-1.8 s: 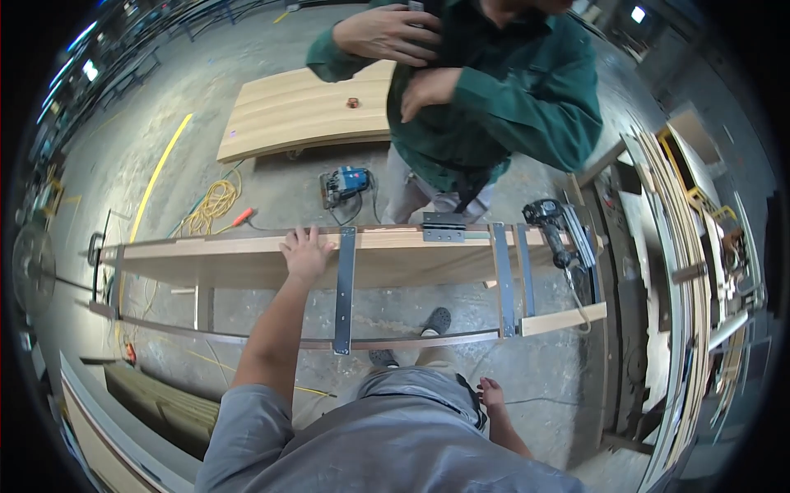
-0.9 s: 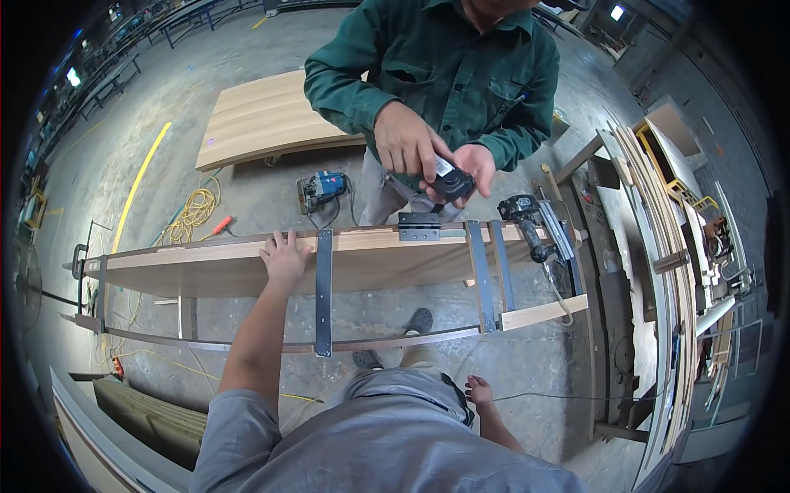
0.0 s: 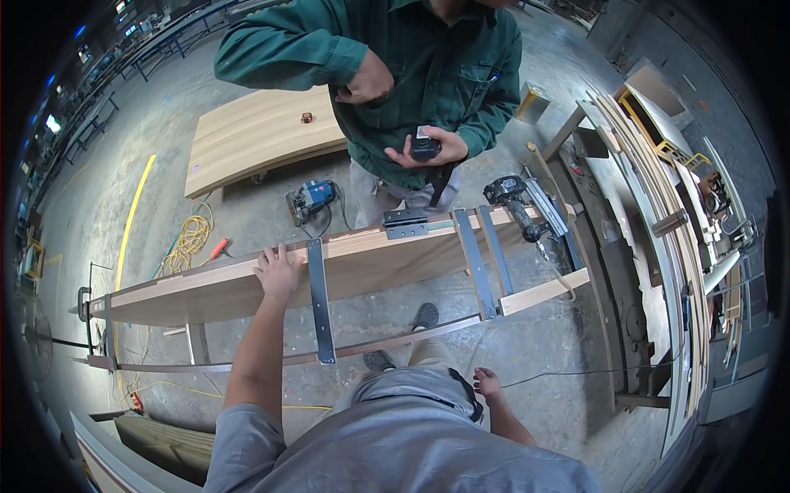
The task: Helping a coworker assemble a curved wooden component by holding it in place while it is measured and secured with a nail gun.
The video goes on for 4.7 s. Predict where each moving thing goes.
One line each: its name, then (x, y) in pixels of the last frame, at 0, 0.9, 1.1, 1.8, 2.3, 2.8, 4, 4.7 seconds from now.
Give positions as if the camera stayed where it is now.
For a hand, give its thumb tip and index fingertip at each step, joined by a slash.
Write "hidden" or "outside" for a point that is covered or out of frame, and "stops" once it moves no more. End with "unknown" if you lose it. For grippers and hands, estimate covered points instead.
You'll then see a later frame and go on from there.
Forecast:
left hand: (301, 261)/(281, 245) (270, 299)/(253, 288) (266, 357)/(253, 355) (378, 417)/(372, 413) (387, 441)/(383, 436) (391, 430)/(386, 426) (386, 424)/(380, 420) (386, 419)/(381, 415)
right hand: (475, 369)/(475, 370) (502, 377)/(499, 379) (513, 374)/(510, 376) (575, 251)/(579, 246) (535, 219)/(548, 203) (533, 220)/(550, 199) (546, 221)/(550, 214) (563, 247)/(565, 240)

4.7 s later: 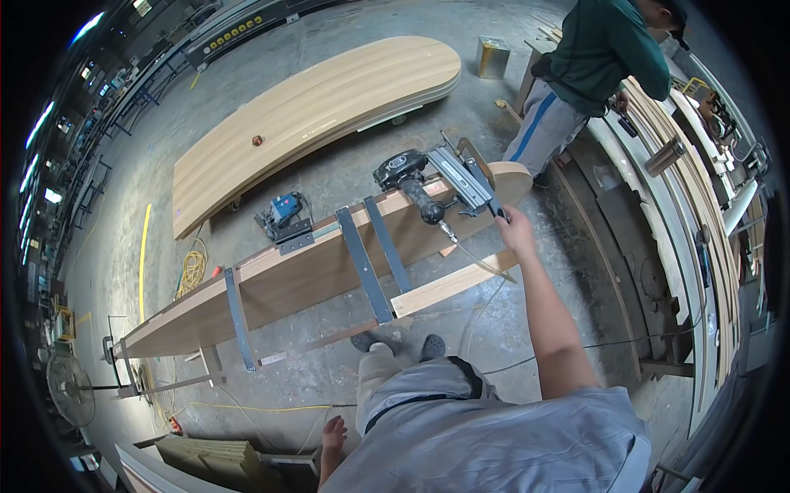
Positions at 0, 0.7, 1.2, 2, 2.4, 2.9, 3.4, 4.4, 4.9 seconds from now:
left hand: (339, 420)/(339, 416) (337, 349)/(329, 332) (347, 342)/(341, 333) (350, 342)/(346, 332) stops
right hand: (497, 219)/(501, 209) (498, 241)/(509, 228) (498, 243)/(507, 230) (502, 245)/(508, 230) (504, 246)/(512, 230) stops

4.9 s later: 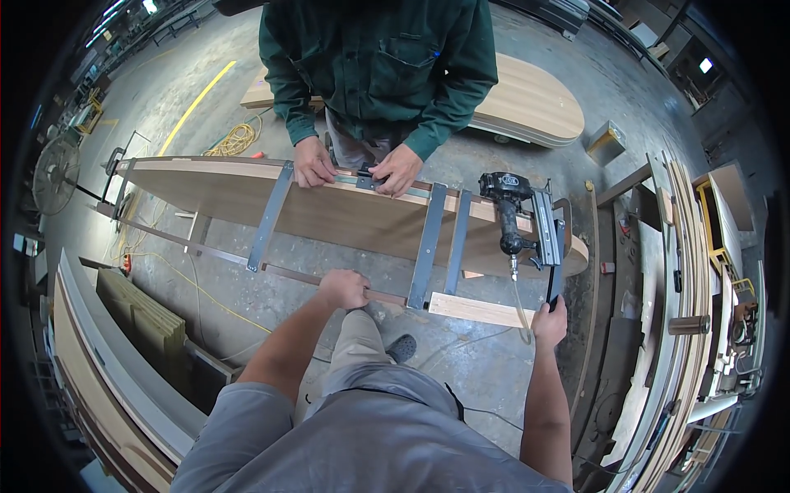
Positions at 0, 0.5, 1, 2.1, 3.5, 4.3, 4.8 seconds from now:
left hand: (364, 300)/(365, 290) (364, 298)/(365, 289) (365, 301)/(367, 289) (410, 312)/(403, 296) (412, 304)/(403, 298) stops

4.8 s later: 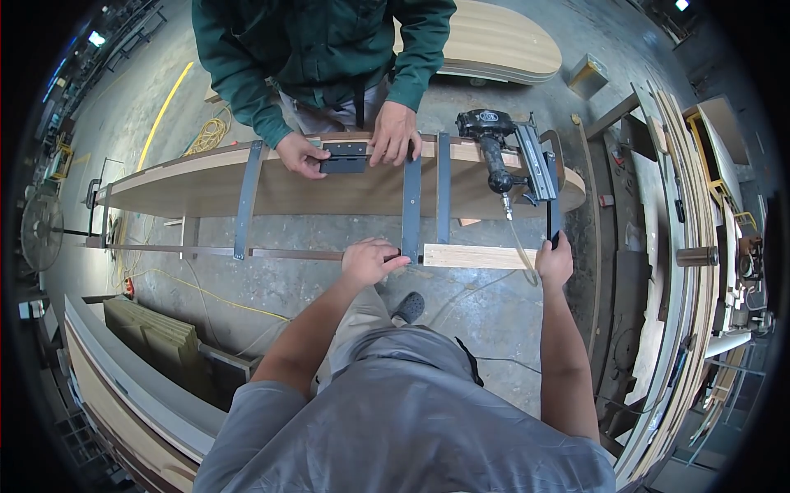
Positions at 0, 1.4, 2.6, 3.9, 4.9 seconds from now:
long metal jig frame with cross straps: (411, 200) (411, 200) (411, 198) (423, 201) (430, 200)
left hand: (407, 262)/(395, 255) (405, 259)/(394, 253) (394, 272)/(389, 254) (264, 202)/(253, 205) (268, 203)/(257, 206)

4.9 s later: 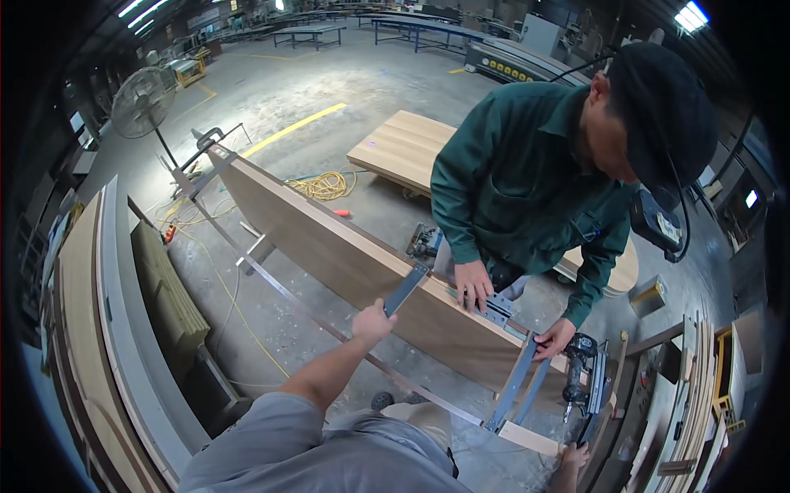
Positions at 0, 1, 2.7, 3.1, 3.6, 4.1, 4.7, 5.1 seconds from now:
left hand: (396, 317)/(382, 311) (396, 317)/(382, 311) (388, 313)/(377, 303) (388, 314)/(376, 305) (386, 311)/(374, 300) (390, 309)/(380, 294) (480, 432)/(478, 408) (475, 430)/(491, 416)

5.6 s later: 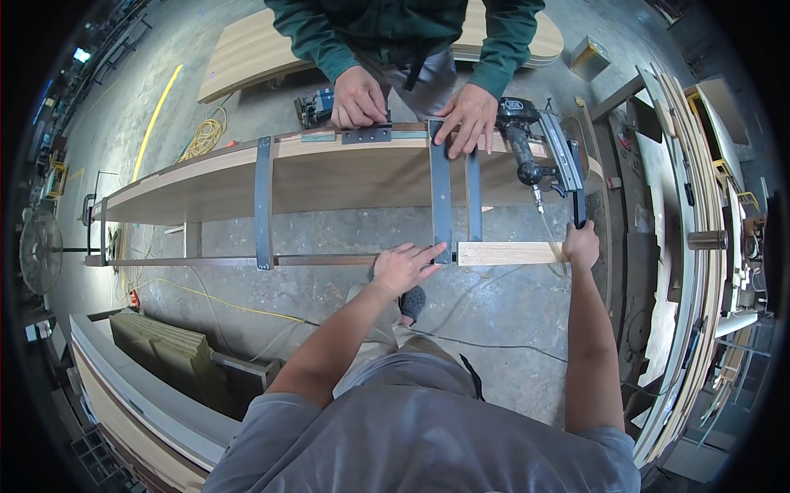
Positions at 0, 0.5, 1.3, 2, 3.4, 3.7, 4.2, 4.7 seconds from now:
long metal jig frame with cross straps: (441, 192) (440, 191) (439, 192) (438, 192) (449, 206) (455, 201) stops
left hand: (437, 267)/(445, 245) (437, 268)/(442, 244) (441, 268)/(441, 244) (441, 268)/(441, 244) (359, 262)/(356, 246) (248, 279)/(253, 285) (239, 263)/(258, 257) (236, 263)/(256, 259)
right hand: (572, 226)/(584, 228) (572, 224)/(583, 228) (573, 224)/(583, 228) (572, 224)/(583, 227) (495, 266)/(464, 253) (494, 263)/(475, 246) stops

